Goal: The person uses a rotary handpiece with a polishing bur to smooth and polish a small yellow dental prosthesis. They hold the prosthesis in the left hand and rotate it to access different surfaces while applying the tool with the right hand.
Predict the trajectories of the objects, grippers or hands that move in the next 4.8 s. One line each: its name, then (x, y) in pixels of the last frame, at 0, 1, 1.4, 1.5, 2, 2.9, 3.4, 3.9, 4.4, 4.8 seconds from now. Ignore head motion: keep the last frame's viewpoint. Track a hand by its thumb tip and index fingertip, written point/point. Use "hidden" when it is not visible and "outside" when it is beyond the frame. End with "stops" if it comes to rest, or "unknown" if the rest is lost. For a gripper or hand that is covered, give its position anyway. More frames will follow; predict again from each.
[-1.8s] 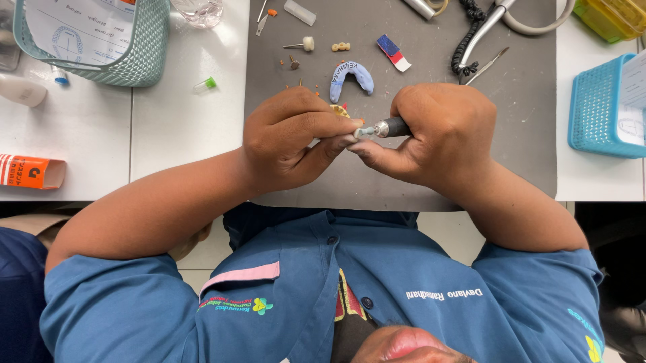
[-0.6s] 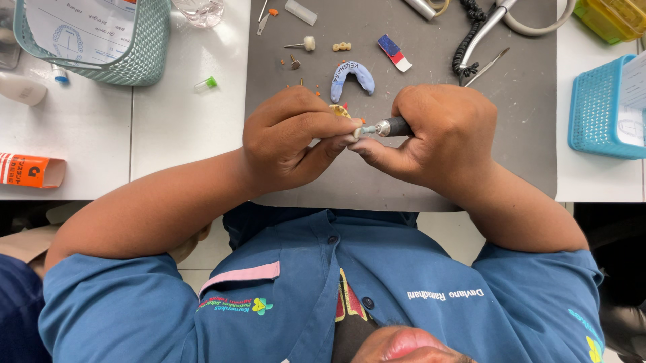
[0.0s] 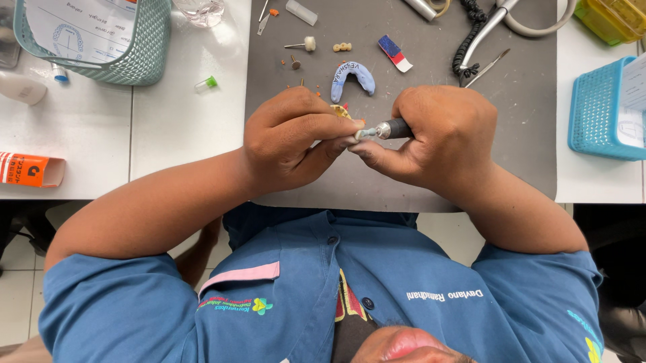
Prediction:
black rotary handpiece: (398, 128) (399, 127) (398, 128) (397, 128) (397, 129) (396, 135) (395, 132) (396, 130) (412, 91) (407, 94)
small white dental crown: (358, 135) (357, 134) (358, 134) (357, 134) (358, 136) (360, 136) (359, 137) (357, 137) (349, 106) (347, 107)
grey-green polishing bur: (369, 132) (371, 129) (370, 130) (369, 131) (369, 133) (367, 140) (367, 136) (366, 133) (384, 82) (381, 86)
left hand: (356, 139)/(356, 126) (355, 138)/(354, 126) (356, 138)/(355, 126) (355, 140)/(355, 125) (355, 139)/(355, 127) (357, 142)/(357, 130) (354, 143)/(355, 131) (356, 144)/(355, 130) (343, 120)/(347, 110) (340, 120)/(341, 112)
right hand: (351, 144)/(411, 133) (349, 145)/(409, 131) (349, 145)/(410, 132) (349, 146)/(408, 132) (349, 145)/(410, 133) (351, 147)/(408, 136) (350, 149)/(410, 135) (350, 149)/(407, 133) (374, 106)/(417, 99) (379, 102)/(403, 99)

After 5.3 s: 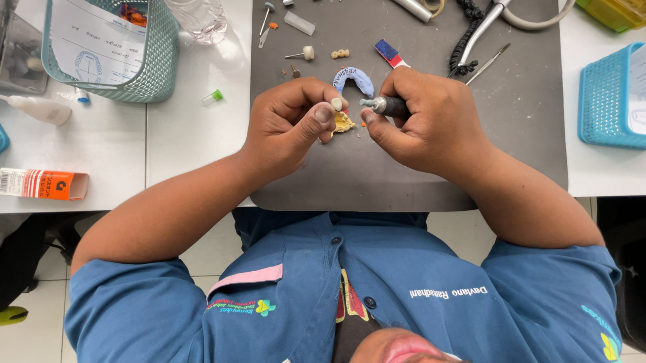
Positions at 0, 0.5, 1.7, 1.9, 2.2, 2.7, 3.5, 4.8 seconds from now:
black rotary handpiece: (395, 107) (396, 93) (438, 110) (445, 113) (445, 113) (445, 113) hidden hidden
grey-green polishing bur: (366, 103) (368, 84) hidden hidden hidden hidden hidden hidden
yellow dental cast: (340, 122) (340, 122) (340, 122) (340, 122) (325, 121) stops
left hand: (328, 111)/(340, 111) (328, 113)/(337, 111) (329, 103)/(331, 91) (322, 84)/(317, 81) (331, 135)/(307, 120) (330, 135)/(309, 121) (332, 132)/(313, 119) (334, 128)/(315, 118)
right hand: (366, 115)/(391, 108) (380, 102)/(400, 95) (352, 107)/(351, 98) (341, 113)/(339, 105) (338, 118)/(335, 111) (338, 115)/(334, 105) (344, 107)/(342, 102) (336, 104)/(342, 93)

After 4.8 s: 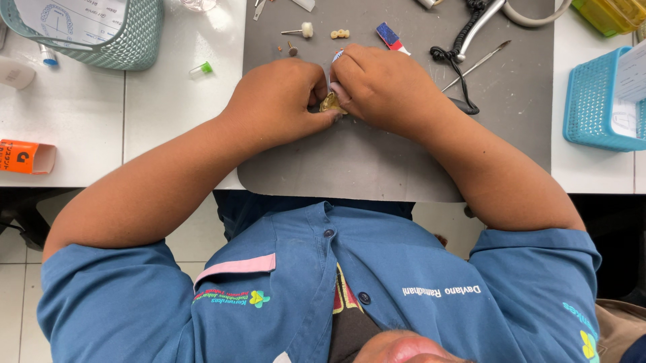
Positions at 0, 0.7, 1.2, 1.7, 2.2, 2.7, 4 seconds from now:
black rotary handpiece: hidden hidden (403, 100) (412, 60) (302, 124) (305, 188) (435, 4)
grey-green polishing bur: hidden hidden (357, 92) (360, 37) (244, 120) (251, 197) (274, 50)
yellow dental cast: (331, 104) (334, 105) (342, 103) (344, 105) hidden hidden (336, 101)
left hand: (333, 116)/(313, 103) (337, 117)/(315, 104) (336, 115)/(339, 90) (334, 114)/(340, 97) (348, 132)/(368, 60) (350, 206)/(386, 171) (297, 25)/(310, 14)
right hand: (337, 89)/(344, 78) (339, 97)/(346, 85) (411, 126)/(424, 84) (424, 80)/(417, 64) (324, 128)/(334, 107) (334, 171)/(317, 149) (403, 46)/(460, 0)

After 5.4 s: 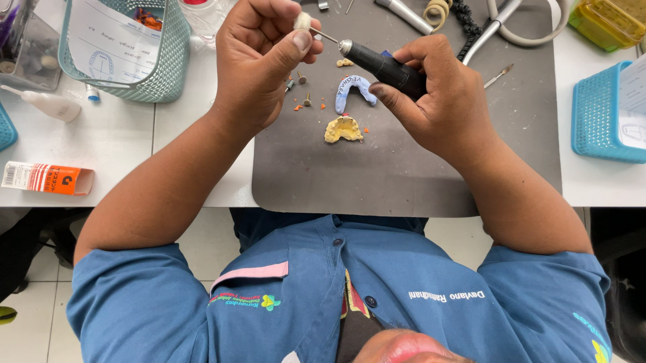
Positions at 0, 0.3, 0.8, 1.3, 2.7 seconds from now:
black rotary handpiece: (386, 69) (386, 70) (387, 70) (389, 68) (481, 27)
white fluffy polishing wheel bur: (303, 22) (304, 24) (306, 26) (336, 37) hidden
small ivory three-tooth dental bridge: (344, 63) (344, 63) (344, 63) (344, 63) (353, 52)
left hand: (301, 37)/(291, 17) (302, 39)/(292, 19) (304, 40)/(294, 22) (336, 81)/(330, 39) (347, 55)/(345, 49)
right hand: (372, 92)/(409, 61) (371, 92)/(408, 63) (372, 93)/(409, 62) (376, 91)/(411, 59) (461, 13)/(457, 34)

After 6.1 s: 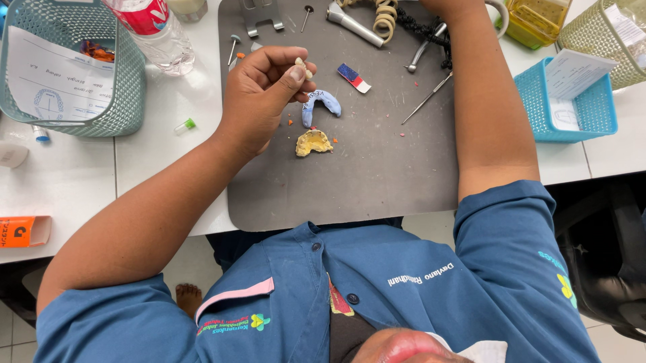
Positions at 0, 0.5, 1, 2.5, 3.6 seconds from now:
black rotary handpiece: hidden hidden (421, 37) (364, 93) (361, 95)
small ivory three-tooth dental bridge: (304, 69) (301, 66) (304, 69) (320, 94) (318, 95)
left hand: (299, 69)/(304, 56) (296, 68)/(301, 54) (298, 73)/(306, 53) (319, 104)/(318, 90) (318, 104)/(316, 90)

